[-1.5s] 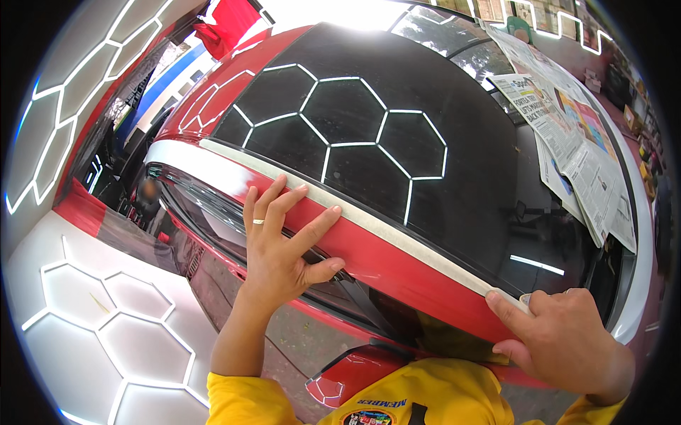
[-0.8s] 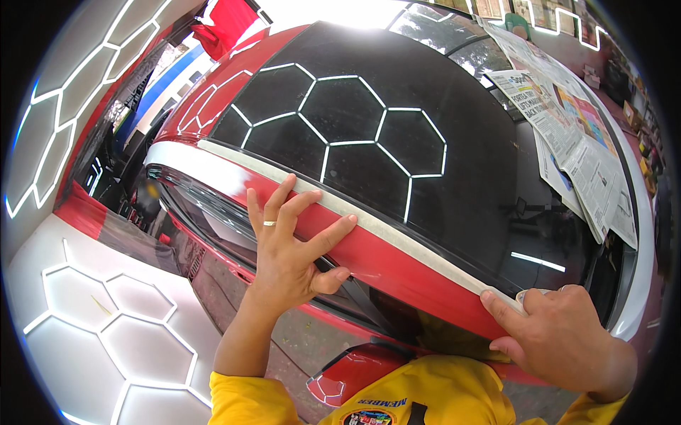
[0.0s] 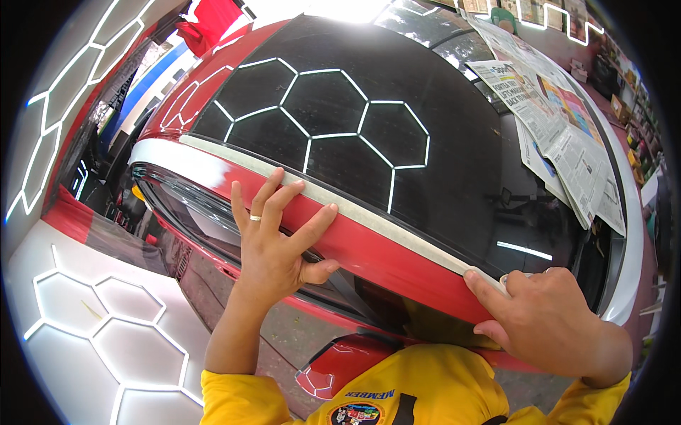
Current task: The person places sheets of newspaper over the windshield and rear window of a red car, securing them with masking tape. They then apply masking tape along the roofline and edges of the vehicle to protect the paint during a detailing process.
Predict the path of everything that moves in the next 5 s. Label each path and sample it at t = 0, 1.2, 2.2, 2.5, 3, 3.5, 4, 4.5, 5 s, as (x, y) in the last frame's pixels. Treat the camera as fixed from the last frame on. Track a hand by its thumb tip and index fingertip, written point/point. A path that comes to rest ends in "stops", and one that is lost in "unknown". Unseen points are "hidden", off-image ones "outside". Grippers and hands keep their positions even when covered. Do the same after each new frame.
roll of masking tape: (508, 283) (504, 282) hidden hidden (528, 284) (576, 328) (588, 336) hidden hidden
left hand: (346, 262)/(331, 211) (378, 290)/(363, 230) (426, 319)/(422, 251) (332, 248)/(303, 183) (429, 299)/(417, 241) (429, 296)/(406, 231) (419, 297)/(398, 235) (425, 307)/(401, 245) (433, 309)/(407, 248)
right hand: (482, 333)/(478, 279) (480, 330)/(478, 279) (480, 332)/(479, 278) (478, 326)/(480, 281) (535, 303)/(545, 281) (571, 333)/(578, 307) (577, 348)/(577, 332) (565, 358)/(569, 329) (570, 354)/(576, 322)

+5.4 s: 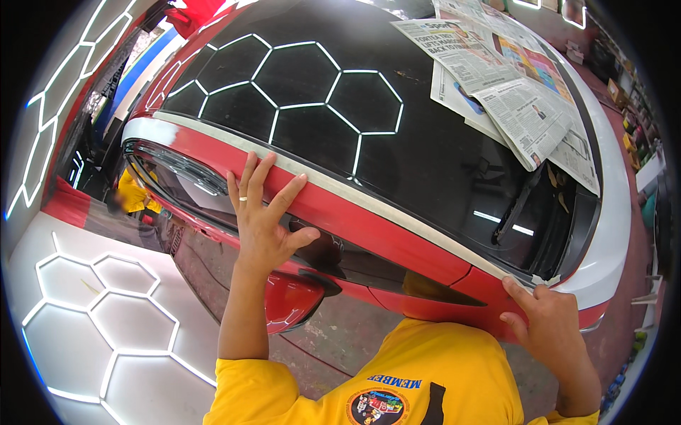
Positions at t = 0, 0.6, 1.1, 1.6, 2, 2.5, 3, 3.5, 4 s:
left hand: (327, 232)/(303, 176) (349, 247)/(325, 187) (356, 251)/(332, 190) (362, 251)/(343, 200) (365, 246)/(345, 199) (392, 266)/(370, 214) (383, 258)/(356, 203) (396, 275)/(375, 214) (394, 270)/(365, 205)

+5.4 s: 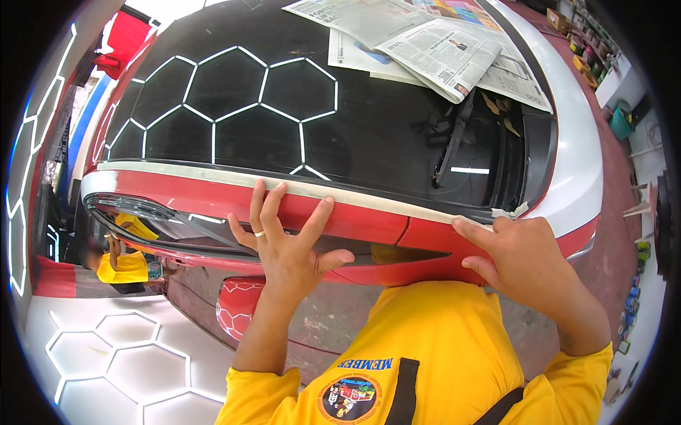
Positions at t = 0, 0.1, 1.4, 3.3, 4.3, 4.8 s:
left hand: (359, 255)/(324, 202) (363, 257)/(330, 203) (396, 270)/(366, 205) (435, 255)/(422, 213) (419, 247)/(403, 208) (413, 244)/(403, 214)
right hand: (472, 266)/(466, 225) (472, 266)/(466, 224) (471, 260)/(469, 222) (509, 235)/(491, 225) stops

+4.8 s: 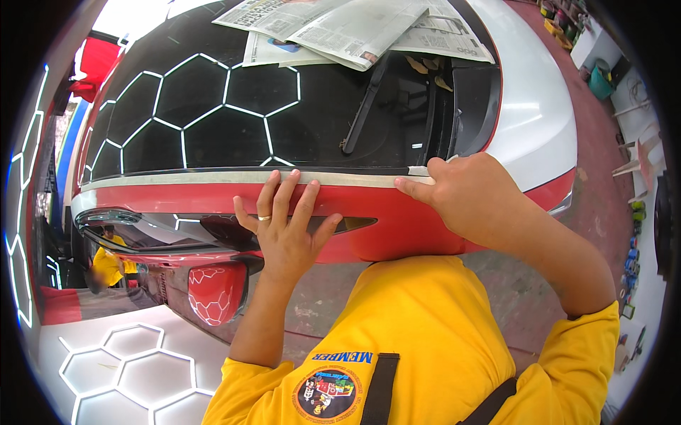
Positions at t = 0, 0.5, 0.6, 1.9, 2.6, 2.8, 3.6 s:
roll of masking tape: hidden hidden hidden (434, 175) hidden hidden (450, 160)
left hand: (336, 214)/(315, 186) (349, 217)/(326, 186) (347, 216)/(325, 185) (365, 228)/(350, 187) (363, 226)/(349, 188) (364, 227)/(349, 188) (401, 227)/(387, 185)
right hand: (437, 194)/(408, 183) (437, 201)/(408, 183) (438, 200)/(408, 183) (439, 192)/(411, 177) (433, 194)/(411, 178) (432, 194)/(410, 178) (453, 190)/(438, 183)

